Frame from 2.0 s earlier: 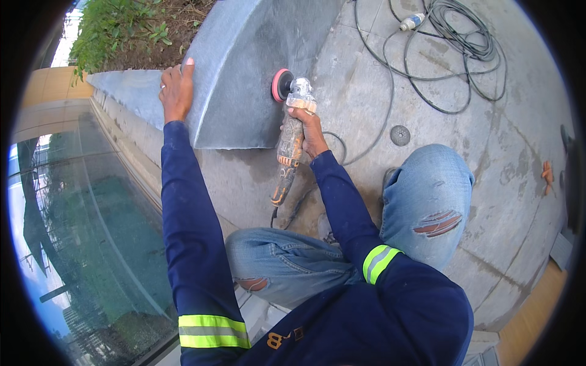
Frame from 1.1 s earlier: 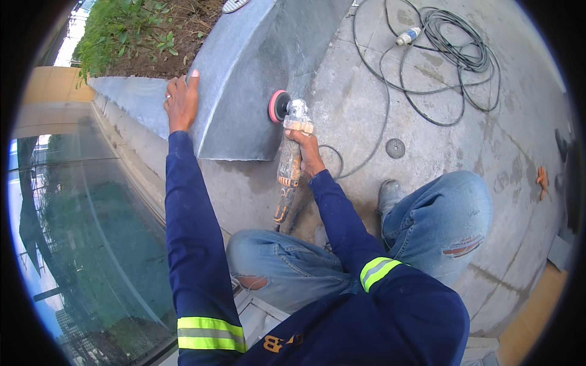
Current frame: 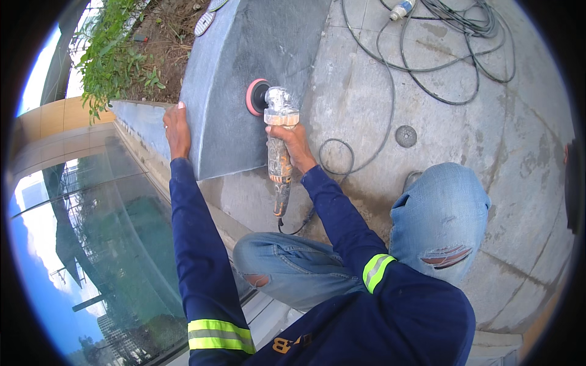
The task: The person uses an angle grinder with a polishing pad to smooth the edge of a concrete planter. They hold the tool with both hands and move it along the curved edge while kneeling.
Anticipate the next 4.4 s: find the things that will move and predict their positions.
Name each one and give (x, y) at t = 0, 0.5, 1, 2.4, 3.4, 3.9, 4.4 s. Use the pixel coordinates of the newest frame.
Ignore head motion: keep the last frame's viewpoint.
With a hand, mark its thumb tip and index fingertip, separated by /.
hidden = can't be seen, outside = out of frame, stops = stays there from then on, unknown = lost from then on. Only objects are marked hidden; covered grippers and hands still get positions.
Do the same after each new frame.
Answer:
orange angle grinder with red polishing pad: (279, 149) (274, 169) (285, 157) (278, 147) (284, 107) (283, 107) (278, 120)
left hand: (180, 105)/(179, 104) (178, 107)/(177, 107) (179, 106)/(177, 104) (187, 104)/(181, 104) (193, 104)/(183, 105) unknown
right hand: (271, 129)/(272, 123) (263, 157)/(264, 146) (275, 141)/(277, 133) (268, 134)/(270, 126) (277, 87)/(278, 84) (274, 91)/(276, 88) (269, 103)/(270, 98)

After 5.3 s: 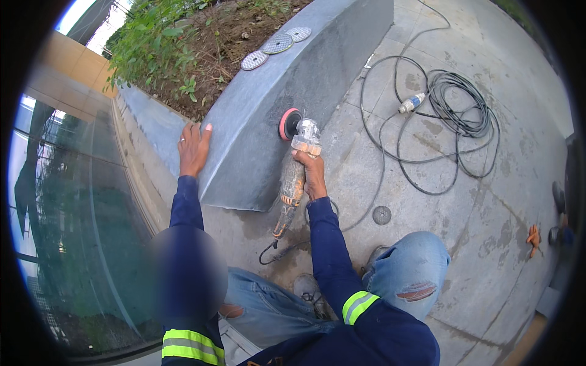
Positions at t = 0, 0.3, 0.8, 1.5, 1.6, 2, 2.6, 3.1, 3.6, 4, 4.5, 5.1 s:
orange angle grinder with red polishing pad: (295, 172) (282, 177) (287, 174) (281, 173) (286, 173) (279, 177) (275, 183) (275, 188) (280, 192) (291, 189) (285, 197) (290, 184)
right hand: (294, 153)/(295, 148) (279, 159)/(281, 153) (287, 155)/(289, 150) (280, 156)/(283, 150) (285, 155)/(287, 150) (277, 160)/(280, 153) (272, 167)/(276, 159) (272, 171)/(275, 163) (277, 176)/(280, 166) (289, 171)/(291, 165) (283, 179)/(286, 173) (288, 165)/(291, 158)

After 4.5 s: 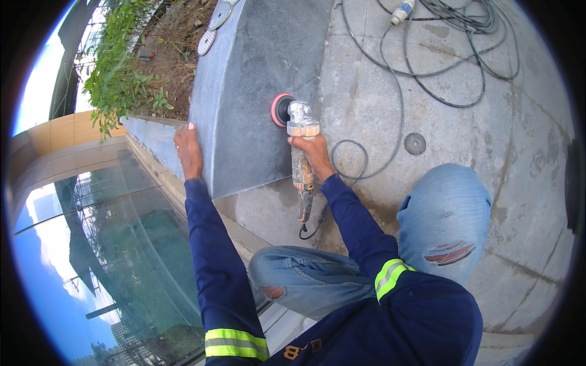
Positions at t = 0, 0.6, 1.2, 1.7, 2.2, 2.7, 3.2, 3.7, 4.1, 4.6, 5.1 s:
orange angle grinder with red polishing pad: (301, 156) (300, 142) (303, 136) (302, 140) (302, 140) (289, 130) (293, 127) (295, 112) (296, 91) (289, 76) (289, 78)
left hand: (190, 125)/(187, 124) (190, 125)/(187, 124) (190, 126)/(186, 125) (191, 126)/(187, 124) (193, 128)/(187, 126) (201, 122)/(191, 123) (204, 121)/(194, 123) (204, 126)/(195, 126) (198, 131)/(189, 131) stops
right hand: (291, 140)/(293, 131) (289, 124)/(292, 115) (291, 118)/(294, 109) (291, 122)/(293, 114) (292, 120)/(295, 112) (278, 110)/(280, 104) (282, 107)/(285, 99) (287, 91)/(290, 84) (286, 72)/(289, 67) (279, 57)/(282, 52) (278, 60)/(281, 55)

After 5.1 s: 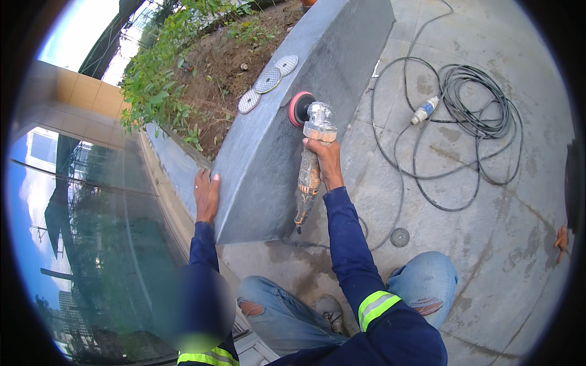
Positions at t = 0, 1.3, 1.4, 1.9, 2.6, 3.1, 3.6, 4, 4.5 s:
orange angle grinder with red polishing pad: (310, 160) (319, 196) (308, 204) (310, 209) (313, 205) (318, 195) (312, 197) (302, 211) (300, 216)
left hand: (217, 177)/(208, 169) (245, 199)/(228, 181) (243, 209)/(225, 187) (236, 217)/(214, 192) (224, 212)/(211, 199) (206, 213)/(203, 207) stops
right hand: (307, 141)/(310, 135) (320, 174)/(320, 168) (308, 188)/(309, 183) (312, 191)/(312, 188) (314, 186)/(313, 183) (320, 174)/(318, 173) (314, 175)/(313, 173) (301, 193)/(301, 188) (300, 199)/(300, 193)

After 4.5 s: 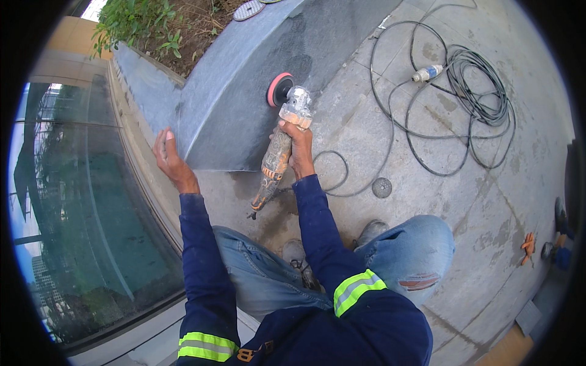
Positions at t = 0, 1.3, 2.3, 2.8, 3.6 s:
orange angle grinder with red polishing pad: (281, 145) (280, 122) (291, 127) (290, 127) (291, 114)
right hand: (284, 124)/(284, 119) (282, 97)/(283, 93) (291, 106)/(292, 101) (289, 105)/(291, 99) (291, 89)/(294, 85)

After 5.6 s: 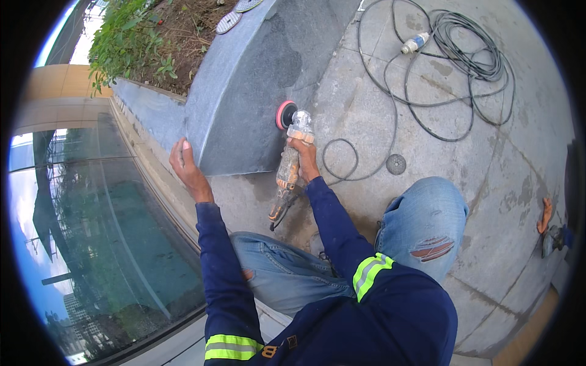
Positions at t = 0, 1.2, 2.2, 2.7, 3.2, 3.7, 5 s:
orange angle grinder with red polishing pad: (290, 159) (278, 179) (285, 158) (281, 165) (279, 181) (288, 156) (283, 165)
left hand: (185, 144)/(184, 139) (279, 223)/(261, 206) (276, 212)/(266, 201) (272, 219)/(263, 207) (271, 233)/(263, 221) (272, 207)/(267, 195) (268, 217)/(262, 205)
right hand: (289, 143)/(288, 141) (281, 159)/(280, 158) (288, 139)/(286, 139) (285, 146)/(282, 146) (283, 161)/(280, 161) (295, 136)/(291, 136) (289, 145)/(285, 146)

